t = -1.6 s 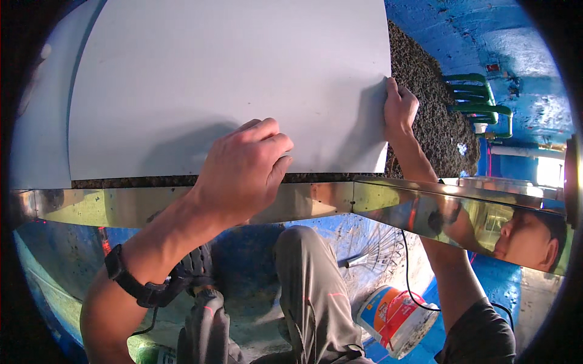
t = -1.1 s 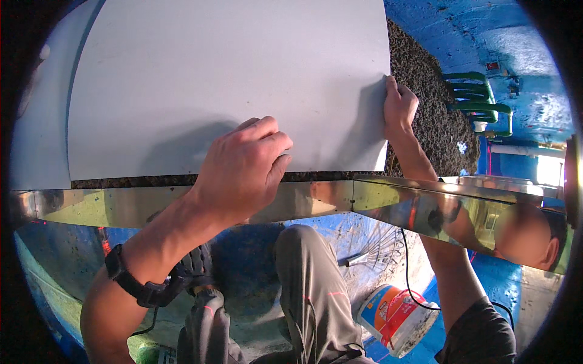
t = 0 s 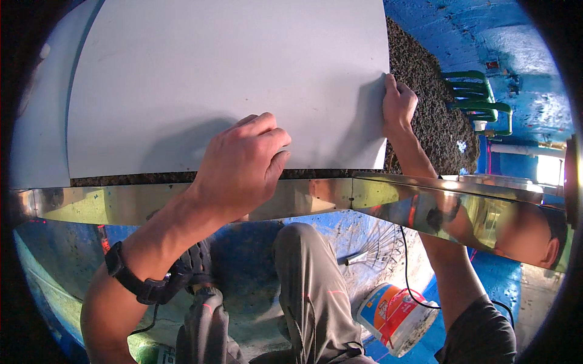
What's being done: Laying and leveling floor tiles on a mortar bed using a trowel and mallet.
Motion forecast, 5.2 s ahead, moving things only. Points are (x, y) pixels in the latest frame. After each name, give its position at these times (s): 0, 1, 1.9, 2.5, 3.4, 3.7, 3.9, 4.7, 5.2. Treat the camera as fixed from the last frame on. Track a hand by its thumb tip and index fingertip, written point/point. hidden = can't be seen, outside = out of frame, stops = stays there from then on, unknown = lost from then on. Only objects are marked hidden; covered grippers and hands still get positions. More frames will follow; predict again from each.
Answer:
large white square tile: (230, 71) (233, 66) (231, 69) (231, 69) (229, 53) (229, 51) (229, 48) (228, 41) (226, 41)

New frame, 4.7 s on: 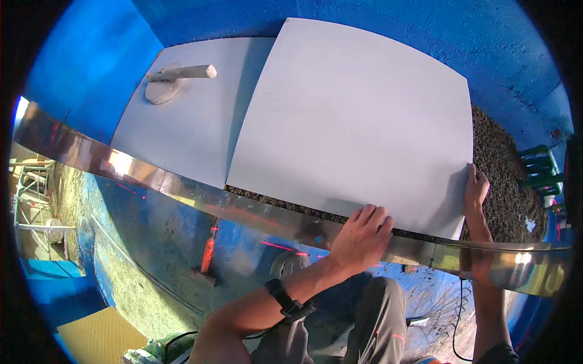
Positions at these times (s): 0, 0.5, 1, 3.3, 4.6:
large white square tile: (360, 121) (360, 121) (370, 125) (365, 136) (359, 133)
left hand: (386, 236)/(388, 222) (386, 237)/(388, 223) (380, 234)/(384, 223) (381, 233)/(386, 221) (415, 282)/(423, 268)

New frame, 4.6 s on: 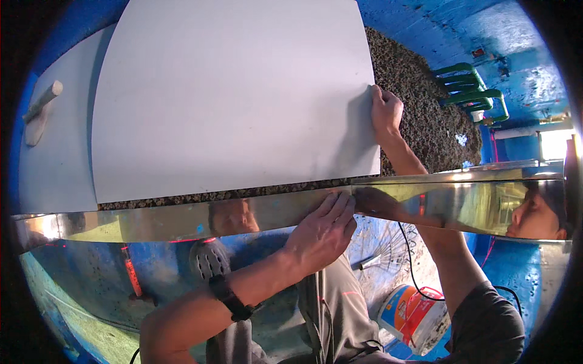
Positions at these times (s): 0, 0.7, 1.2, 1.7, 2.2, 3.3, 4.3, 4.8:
large white square tile: (232, 86) (235, 85) (236, 86) (232, 96) (239, 94) (240, 61) (234, 63) (234, 63)
left hand: (343, 234)/(347, 217) (330, 235)/(334, 229) (317, 260)/(302, 256) (211, 268)/(210, 256) (218, 255)/(214, 250) (240, 164)/(212, 113) (229, 163)/(199, 110) (234, 157)/(201, 114)
right hand: (373, 86)/(375, 100) (371, 86)/(373, 98) (372, 87)/(374, 97) (378, 85)/(380, 98) (391, 86)/(390, 95) (366, 81)/(369, 85) (404, 178)/(404, 182) (383, 250)/(387, 242)

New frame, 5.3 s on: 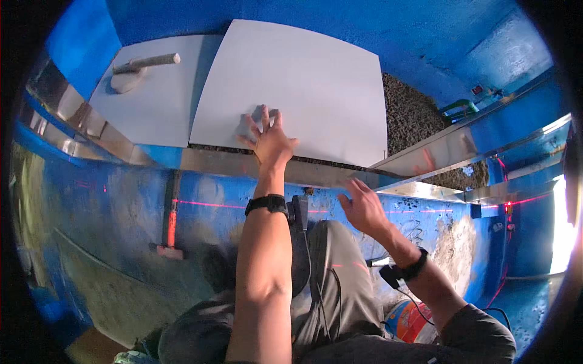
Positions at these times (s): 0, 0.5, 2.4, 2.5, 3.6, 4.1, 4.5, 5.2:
dark-handled pliers: hidden hidden hidden hidden hidden hidden (147, 243) (438, 235)
left hand: (294, 143)/(277, 112) (296, 142)/(278, 115) (298, 134)/(287, 116) (286, 141)/(276, 124) (311, 138)/(296, 123) (318, 148)/(298, 128) (306, 146)/(285, 119) (309, 143)/(287, 121)
right hand: (343, 197)/(344, 182) (312, 171)/(312, 151) (379, 164)/(379, 157) (373, 146)/(375, 139) unknown

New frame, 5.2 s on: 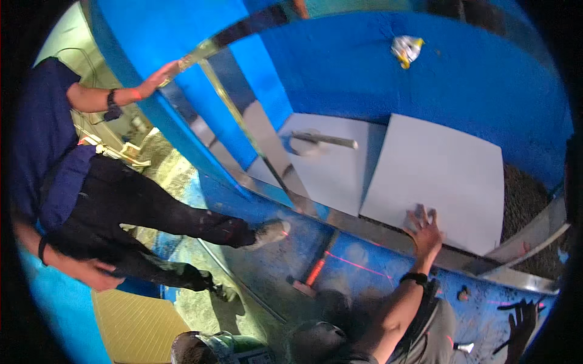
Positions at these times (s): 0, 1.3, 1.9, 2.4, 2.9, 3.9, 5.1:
dark-handled pliers: (519, 323) hidden (509, 323) (513, 224) (496, 233) (493, 235) (492, 237)
left hand: (444, 229)/(431, 209) (439, 230)/(428, 209) (435, 231)/(426, 208) (436, 234)/(431, 210) (434, 234)/(431, 211) (433, 233)/(429, 211) (441, 261)/(439, 222)
right hand: (532, 312)/(530, 298) (443, 223)/(429, 207) (506, 333)/(503, 329) (526, 231)/(522, 230) (509, 230)/(512, 228) (507, 230)/(511, 225) (504, 235)/(510, 230)

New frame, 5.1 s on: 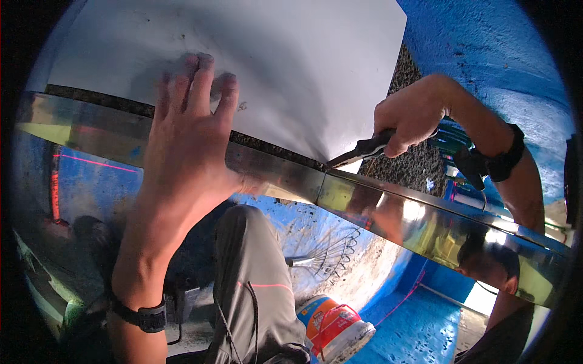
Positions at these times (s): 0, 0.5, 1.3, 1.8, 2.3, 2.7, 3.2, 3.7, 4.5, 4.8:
large white square tile: (237, 38) (237, 38) (237, 38) (237, 38) (237, 38) (237, 38) (237, 38) (237, 38) outside (251, 30)
dark-handled pliers: (367, 148) (367, 147) (357, 149) (350, 144) (392, 94) (429, 231) (304, 238) (281, 225) stops
left hand: (234, 168)/(230, 77) (223, 179)/(232, 77) (226, 181)/(232, 76) (224, 180)/(230, 78) (231, 176)/(230, 79) (228, 175)/(230, 72) (207, 164)/(224, 67) (187, 155)/(221, 75) (153, 69)/(176, 38) unknown
right hand: (392, 156)/(404, 151) (388, 156)/(402, 148) (389, 141)/(382, 133) (374, 131)/(377, 124) (414, 106)/(413, 96) (446, 220)/(434, 208) (295, 249)/(304, 244) (352, 215)/(353, 219) (385, 86)/(382, 90) (384, 82)/(380, 87)

